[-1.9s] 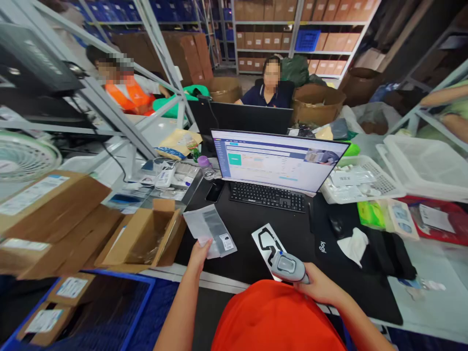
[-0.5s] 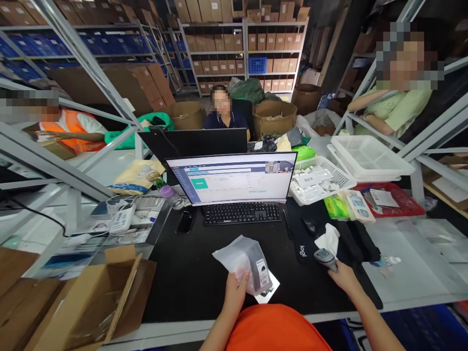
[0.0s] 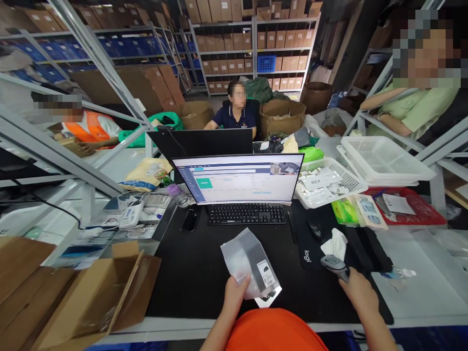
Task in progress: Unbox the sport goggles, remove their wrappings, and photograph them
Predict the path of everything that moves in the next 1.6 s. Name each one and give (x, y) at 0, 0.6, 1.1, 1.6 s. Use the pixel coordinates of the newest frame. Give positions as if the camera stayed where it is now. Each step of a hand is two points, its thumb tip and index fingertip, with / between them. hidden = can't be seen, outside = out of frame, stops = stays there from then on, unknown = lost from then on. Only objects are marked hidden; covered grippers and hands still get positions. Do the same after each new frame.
right hand: (341, 277)/(345, 269) (306, 224)/(312, 215) (311, 229)/(315, 221) (305, 228)/(308, 221)

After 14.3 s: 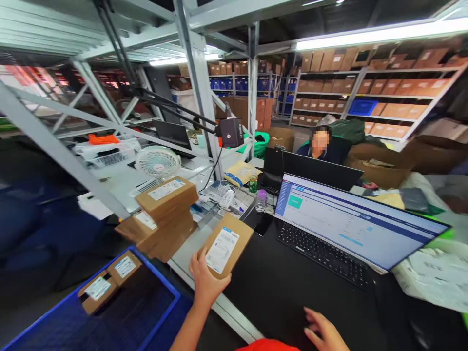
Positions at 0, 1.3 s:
small cardboard shipping box: (225, 247) (300, 293)
left hand: (227, 270)/(206, 248) (297, 295)/(279, 272)
right hand: (297, 325)/(295, 302) outside

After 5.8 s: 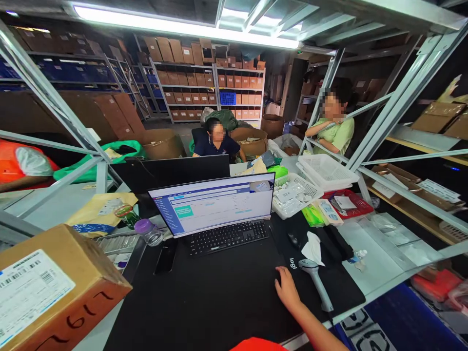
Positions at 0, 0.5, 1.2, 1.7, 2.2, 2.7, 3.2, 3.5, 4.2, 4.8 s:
small cardboard shipping box: hidden (128, 307) (213, 324) (195, 341) (199, 336) (213, 327) (212, 327) (210, 336) (209, 338) (212, 333)
slim black utility knife: (275, 237) (273, 233) (267, 276) (175, 337) (189, 337) (213, 307) (230, 286) (232, 283) (234, 284) (251, 324)
right hand: (280, 279)/(274, 268) (272, 244)/(272, 239) (265, 284)/(262, 273) (197, 327)/(191, 330) (211, 334)/(204, 325) (274, 308)/(264, 311) (229, 305)/(228, 287) (230, 301)/(230, 286) (230, 303)/(232, 285) (259, 324)/(251, 314)

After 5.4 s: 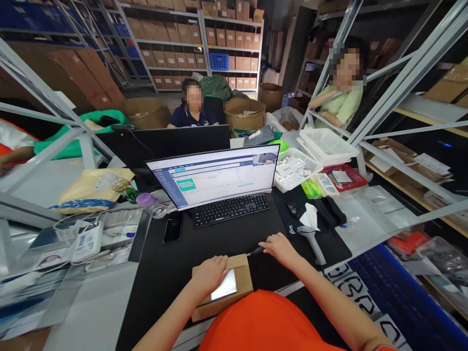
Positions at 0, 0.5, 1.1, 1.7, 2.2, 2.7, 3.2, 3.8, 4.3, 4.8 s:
small cardboard shipping box: (222, 286) (221, 287) (221, 287) (222, 281) (219, 282) (222, 273) (218, 280) (223, 277) (220, 281) (220, 281)
slim black utility knife: (256, 251) (229, 297) (204, 287) (258, 261) (275, 210) (267, 208) (271, 210) stops
left hand: (227, 269)/(228, 259) (226, 271)/(223, 265) (227, 269)/(225, 264) (224, 252)/(221, 251) (226, 253)/(221, 251) (206, 285)/(190, 272) (176, 297)/(176, 288) (209, 307)/(197, 282) (219, 308)/(223, 301) (218, 309)/(222, 311)
right hand: (264, 251)/(259, 246) (244, 295)/(233, 289) (215, 289)/(213, 281) (266, 263)/(260, 262) (276, 218)/(277, 215) (265, 212)/(263, 208) (246, 268)/(245, 269) (255, 270)/(246, 267) (228, 291)/(213, 276) (231, 298)/(207, 266)

